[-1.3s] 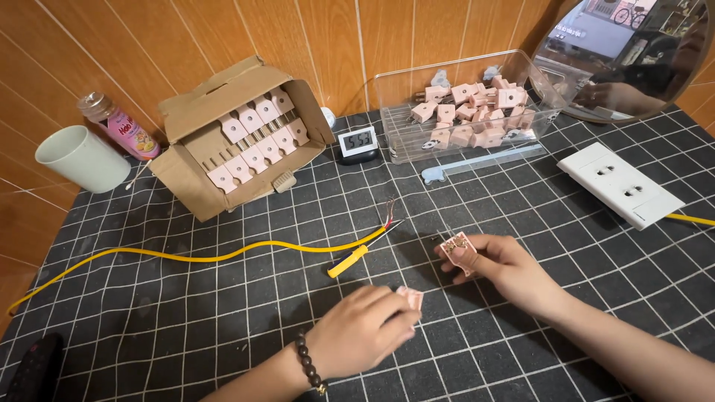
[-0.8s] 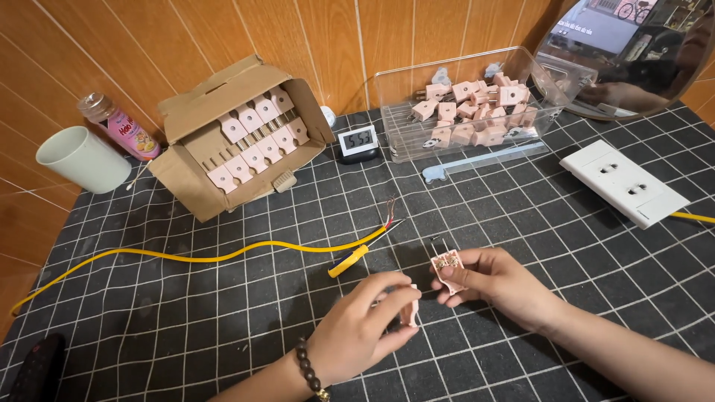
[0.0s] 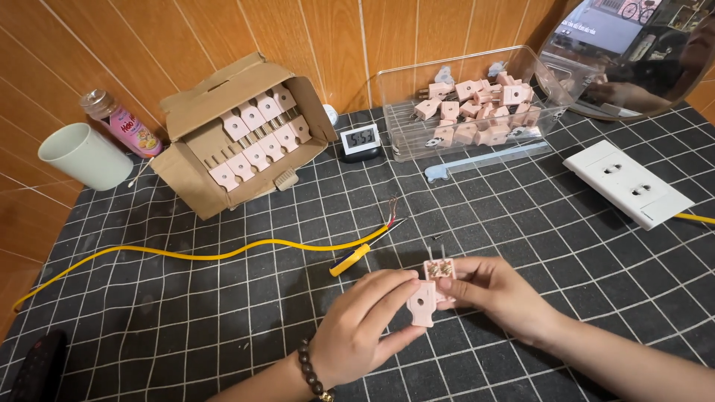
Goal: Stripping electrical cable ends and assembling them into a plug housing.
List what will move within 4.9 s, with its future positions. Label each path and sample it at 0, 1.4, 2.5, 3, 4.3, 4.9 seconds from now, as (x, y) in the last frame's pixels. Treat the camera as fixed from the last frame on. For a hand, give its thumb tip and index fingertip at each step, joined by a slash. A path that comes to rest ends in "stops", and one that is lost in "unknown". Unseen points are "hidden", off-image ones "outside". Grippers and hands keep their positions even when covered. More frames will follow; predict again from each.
pink plug body with prongs: (441, 278) (436, 317) (430, 288) (423, 310) (458, 237) (458, 234)
pink plug cover: (422, 303) (431, 320) (430, 290) (422, 313) (458, 240) (458, 238)
yellow-handled screwdriver: (362, 250) (362, 250) (362, 250) (362, 250) (369, 252) (391, 285)
small screw: (436, 237) hidden hidden hidden (458, 241) (456, 241)
left hand: (426, 325)/(416, 283) (395, 287)/(398, 264) (413, 304)/(403, 307) (427, 326)/(418, 319) (355, 264)/(360, 237) (383, 300)/(388, 275)
right hand: (440, 284)/(423, 279) (442, 331)/(406, 295) (432, 311)/(415, 300) (426, 339)/(411, 335) (456, 258)/(442, 242) (457, 257)/(444, 240)

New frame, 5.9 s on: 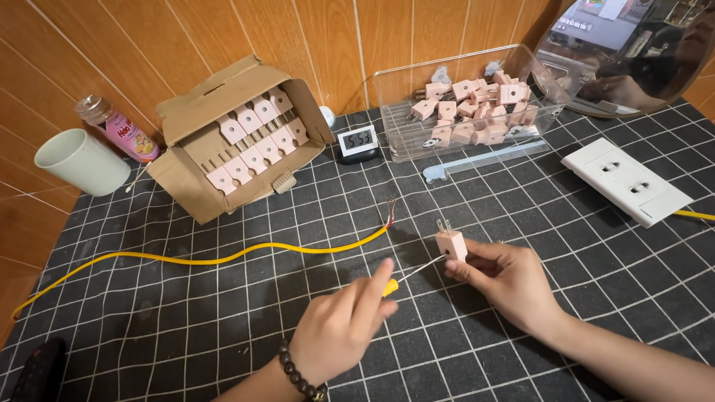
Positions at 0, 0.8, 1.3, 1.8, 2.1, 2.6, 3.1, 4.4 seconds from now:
pink plug body with prongs: (451, 245) (448, 252) (448, 252) (444, 254) (445, 253) (454, 247) (457, 248) (449, 259)
pink plug cover: (447, 248) (443, 254) (443, 255) (440, 256) (440, 255) (449, 249) (454, 251) (445, 263)
yellow-handled screwdriver: (389, 287) (403, 296) (389, 288) (386, 287) (385, 287) (388, 289) (388, 293) (395, 296)
left hand: (389, 296)/(396, 276) (402, 304)/(401, 294) (400, 307)/(392, 289) (392, 296)/(382, 281) (399, 311)/(387, 282) (382, 290)/(393, 273) (396, 304)/(406, 281) (393, 305)/(400, 288)
right hand: (450, 271)/(445, 243) (446, 275)/(440, 247) (445, 275)/(439, 250) (445, 274)/(438, 253) (444, 275)/(437, 254) (453, 271)/(450, 244) (456, 275)/(460, 244) (449, 287)/(448, 260)

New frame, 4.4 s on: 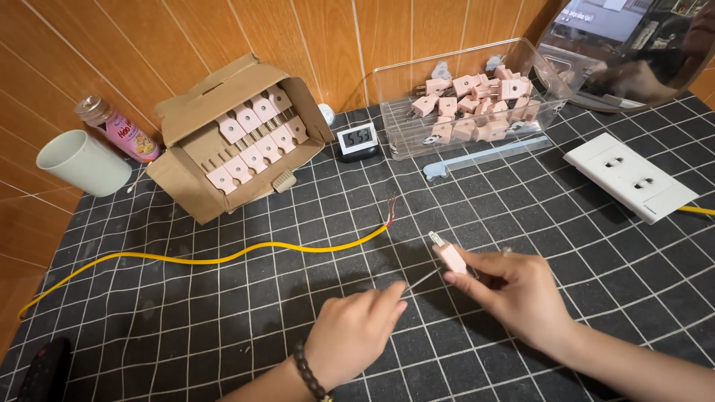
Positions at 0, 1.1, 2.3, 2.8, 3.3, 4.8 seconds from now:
pink plug body with prongs: (450, 257) (460, 262) (455, 240) (457, 240) (456, 240) (464, 235)
pink plug cover: (447, 260) (456, 265) (451, 243) (453, 243) (451, 243) (465, 240)
yellow-handled screwdriver: (397, 294) (389, 318) (383, 277) (380, 271) (382, 279) (390, 292)
left hand: (394, 303)/(402, 286) (397, 295)/(428, 321) (366, 262)/(392, 288) (370, 272)/(382, 265) (378, 285)/(384, 274) (381, 305)/(391, 278)
right hand: (450, 284)/(449, 258) (459, 285)/(471, 257) (453, 266)/(456, 235) (459, 268)/(459, 236) (457, 268)/(457, 237) (465, 254)/(454, 244)

